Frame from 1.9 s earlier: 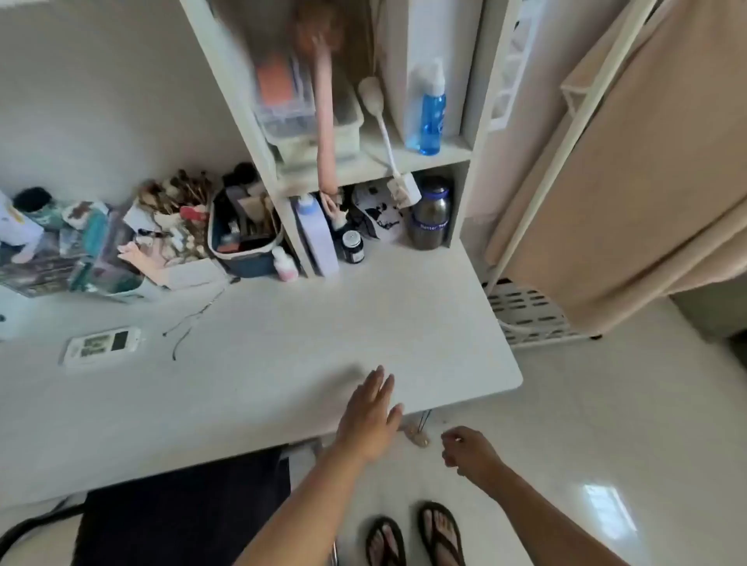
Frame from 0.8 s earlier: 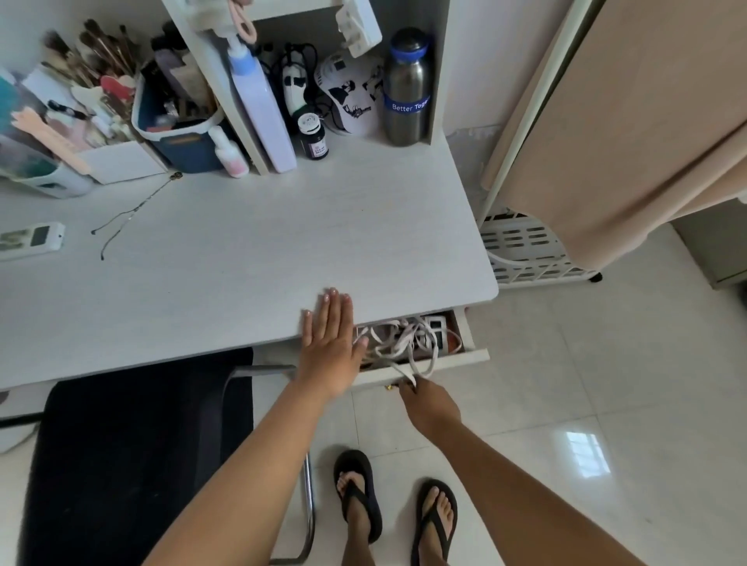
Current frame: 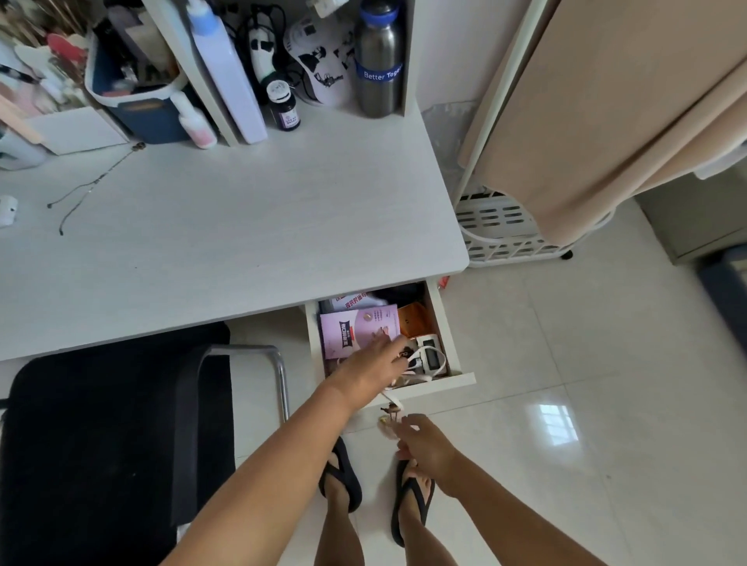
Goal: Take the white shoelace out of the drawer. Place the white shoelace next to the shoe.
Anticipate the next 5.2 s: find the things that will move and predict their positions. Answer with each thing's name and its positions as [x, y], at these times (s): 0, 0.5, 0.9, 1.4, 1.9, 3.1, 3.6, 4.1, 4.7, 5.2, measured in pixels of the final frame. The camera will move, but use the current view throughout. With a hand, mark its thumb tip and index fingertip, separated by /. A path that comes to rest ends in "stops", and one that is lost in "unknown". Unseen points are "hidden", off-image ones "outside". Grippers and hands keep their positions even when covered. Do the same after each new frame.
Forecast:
white shoelace bundle: [411, 365] [397, 460] [390, 453] [424, 459] [440, 498] [468, 432] [412, 349] [430, 323] [471, 555] outside
left hand: [376, 371]/[397, 360] [408, 496]/[415, 482] [384, 476]/[386, 465] [380, 382]/[401, 386] [436, 446]/[411, 381] [355, 369]/[375, 370] [315, 264]/[346, 278] [349, 314]/[352, 318] outside outside
right hand: [394, 423]/[394, 426] [405, 397]/[369, 429] [407, 384]/[397, 408] [443, 438]/[431, 446] [418, 441]/[385, 457] [455, 377]/[462, 401] [402, 316]/[405, 335] [412, 295]/[414, 310] [417, 528]/[437, 541] outside

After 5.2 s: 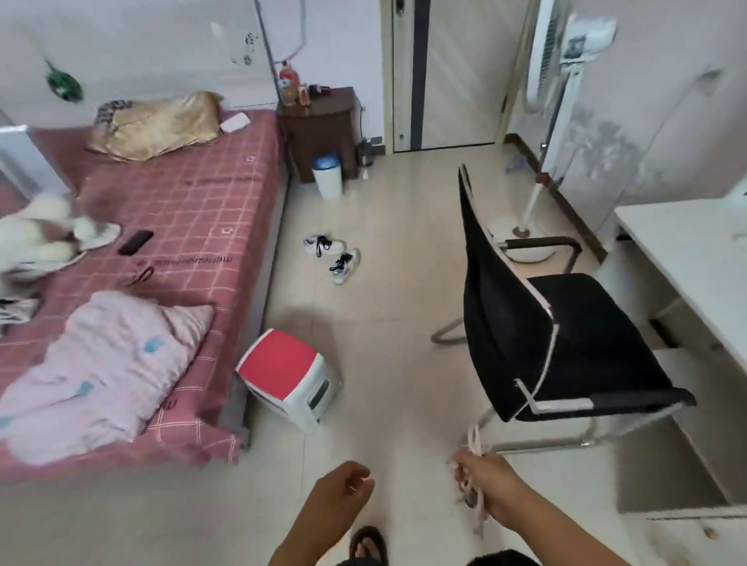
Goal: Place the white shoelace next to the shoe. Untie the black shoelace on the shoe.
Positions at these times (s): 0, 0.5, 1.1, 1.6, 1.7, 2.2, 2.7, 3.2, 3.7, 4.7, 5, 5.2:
white shoelace bundle: [473, 476] [414, 309] [380, 194] [362, 170] [362, 169] [368, 214] [373, 225] stops
white sneaker with black laces: [324, 246] [324, 246] [324, 246] [324, 246] [324, 246] [324, 246] [333, 234] [339, 219] [339, 221] [324, 207] stops
white sneaker with black laces: [344, 266] [344, 266] [344, 266] [344, 266] [344, 266] [344, 266] [344, 266] [344, 266] [355, 241] [340, 220] stops
black shoelace: [342, 264] [342, 264] [342, 264] [342, 264] [342, 264] [342, 264] [342, 264] [342, 264] [354, 241] [341, 218] stops
left hand: [372, 476]/[372, 474] [347, 313]/[349, 314] [340, 189]/[341, 191] [325, 160]/[327, 161] [327, 164]/[330, 163] [327, 226]/[328, 224] [335, 241]/[341, 225] [341, 227]/[341, 220] [340, 231]/[340, 225] [329, 220]/[327, 216] [339, 219]/[337, 219] [338, 219]/[337, 218]
right hand: [451, 457]/[451, 463] [399, 295]/[400, 297] [368, 189]/[369, 188] [354, 165]/[353, 164] [355, 167]/[354, 165] [363, 211]/[365, 211] [369, 222]/[377, 218] [352, 256]/[342, 249] [364, 240]/[352, 233] [345, 216]/[344, 215] stops

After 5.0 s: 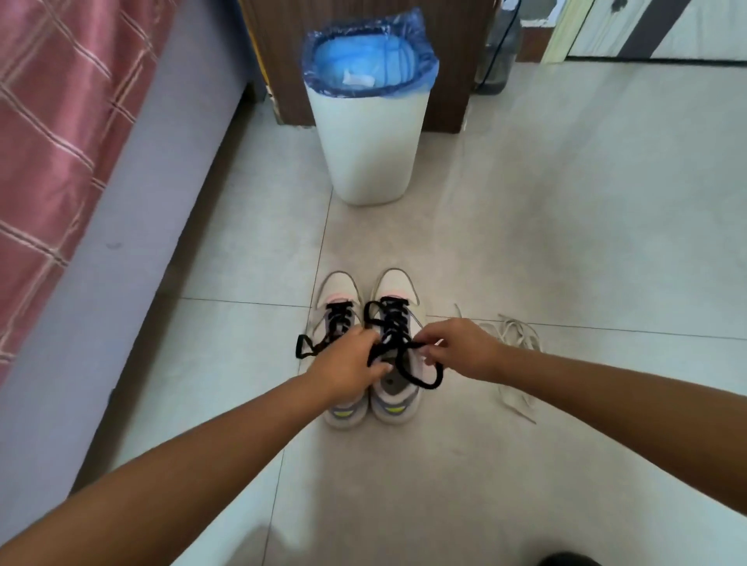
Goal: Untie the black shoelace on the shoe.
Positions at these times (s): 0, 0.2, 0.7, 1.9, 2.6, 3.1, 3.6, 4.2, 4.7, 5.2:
white sneaker with black laces: [396, 345] [397, 350] [397, 353] [399, 352] [403, 352] [404, 355] [403, 355] [401, 368] [411, 369] [415, 374]
black shoelace: [399, 338] [398, 344] [395, 331] [412, 330] [407, 308] [411, 316] [409, 319] [405, 330] [411, 334] [414, 339]
left hand: [389, 359]/[380, 343] [386, 359]/[379, 356] [373, 295]/[378, 305] [393, 329]/[386, 332] [358, 146]/[370, 154] [394, 334]/[392, 302] [394, 354]/[389, 341] [405, 353]/[402, 361] [401, 335]/[405, 355] [407, 365]/[400, 373]
right hand: [420, 343]/[411, 338] [406, 353]/[395, 337] [399, 335]/[411, 339] [411, 374]/[419, 326] [417, 362]/[420, 330] [413, 356]/[419, 331] [411, 353]/[418, 337] [409, 354]/[415, 337] [413, 348]/[421, 337] [422, 365]/[428, 355]

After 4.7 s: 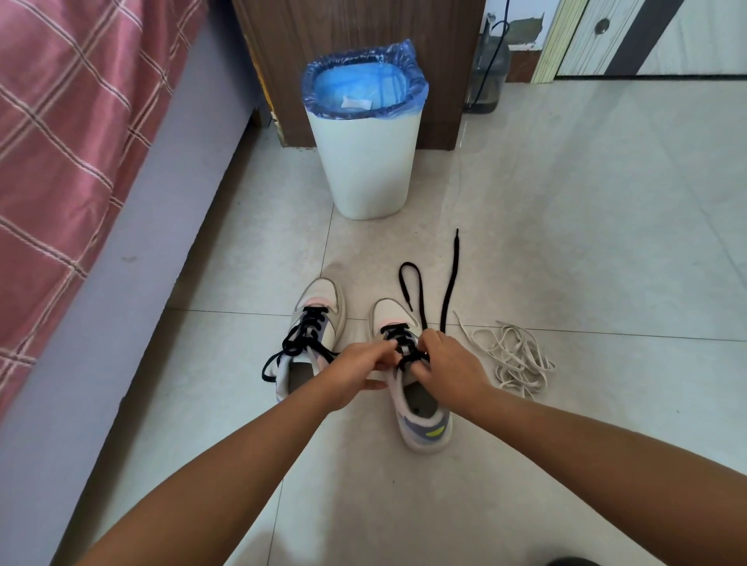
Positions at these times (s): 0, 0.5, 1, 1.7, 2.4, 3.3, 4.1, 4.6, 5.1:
white sneaker with black laces: [410, 373] [414, 379] [417, 375] [426, 370] [414, 368] [414, 366] [419, 337] [432, 315] [419, 385]
black shoelace: [410, 340] [413, 345] [419, 340] [427, 343] [406, 336] [430, 339] [426, 316] [435, 309] [419, 362]
left hand: [399, 340]/[403, 359] [406, 370]/[399, 378] [416, 363]/[402, 369] [406, 345]/[414, 360] [336, 308]/[340, 257] [397, 368]/[386, 358] [397, 344]/[375, 285] [378, 356]/[359, 311] [420, 377]/[398, 380]
right hand: [412, 353]/[419, 343] [420, 370]/[426, 360] [425, 365]/[428, 357] [431, 356]/[441, 345] [417, 351]/[429, 347] [468, 294]/[475, 293] [442, 340]/[474, 318] [479, 359]/[502, 334] [426, 389]/[441, 372]

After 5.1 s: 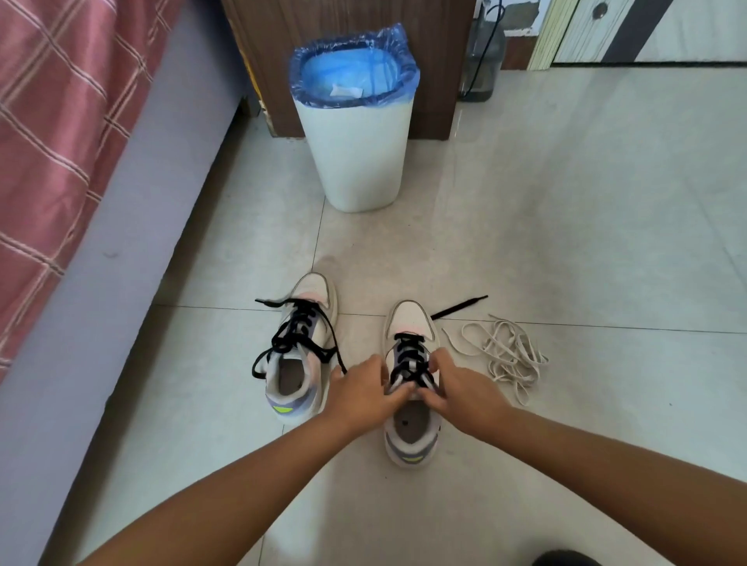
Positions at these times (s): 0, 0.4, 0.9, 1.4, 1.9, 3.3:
white sneaker with black laces: [411, 382] [420, 375] [427, 376] [431, 376] stops
left hand: [411, 373]/[390, 376] [399, 355]/[390, 352] [401, 370]/[398, 384] [391, 339]/[400, 348] [355, 330]/[368, 304] [331, 323]/[333, 287]
right hand: [417, 385]/[433, 367] [435, 379]/[449, 380] [451, 376]/[461, 375] [451, 381]/[464, 379] [455, 384]/[465, 379] [457, 378]/[472, 374]

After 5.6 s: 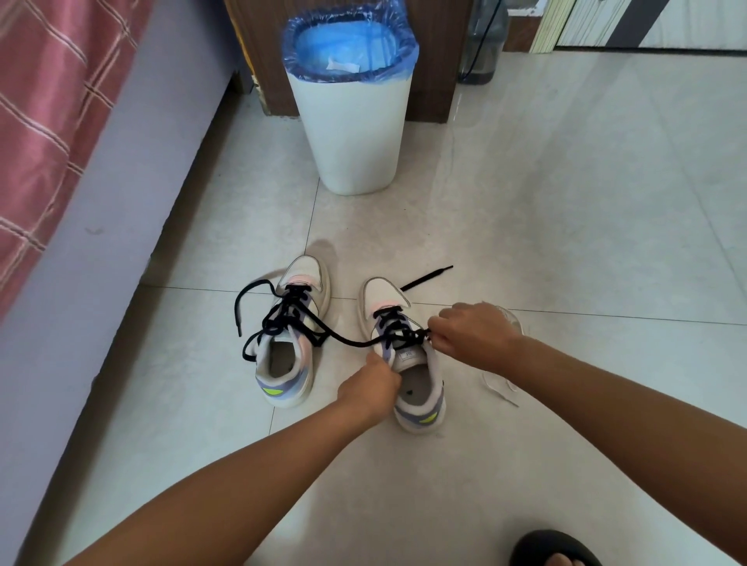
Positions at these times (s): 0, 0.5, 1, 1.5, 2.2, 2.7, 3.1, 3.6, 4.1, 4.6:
white sneaker with black laces: [403, 354] [409, 358] [411, 358] [412, 365] [391, 362] [385, 369] [393, 363] [400, 357] stops
black shoelace: [398, 331] [416, 339] [416, 339] [429, 362] [409, 340] [389, 331] [394, 341] [402, 334] [396, 332] [405, 331]
left hand: [387, 371]/[374, 367] [421, 354]/[411, 338] [417, 341]/[418, 342] [418, 338]/[419, 341] [397, 352]/[393, 354] [361, 380]/[353, 372] [370, 367]/[362, 372] [376, 379]/[371, 373] stops
right hand: [433, 325]/[445, 342] [438, 342]/[434, 347] [443, 357]/[437, 352] [441, 370]/[435, 362] [458, 315]/[462, 320] [373, 237]/[370, 217] [421, 367]/[424, 366] [448, 303]/[449, 302] [451, 305]/[454, 320] [478, 275]/[480, 291]

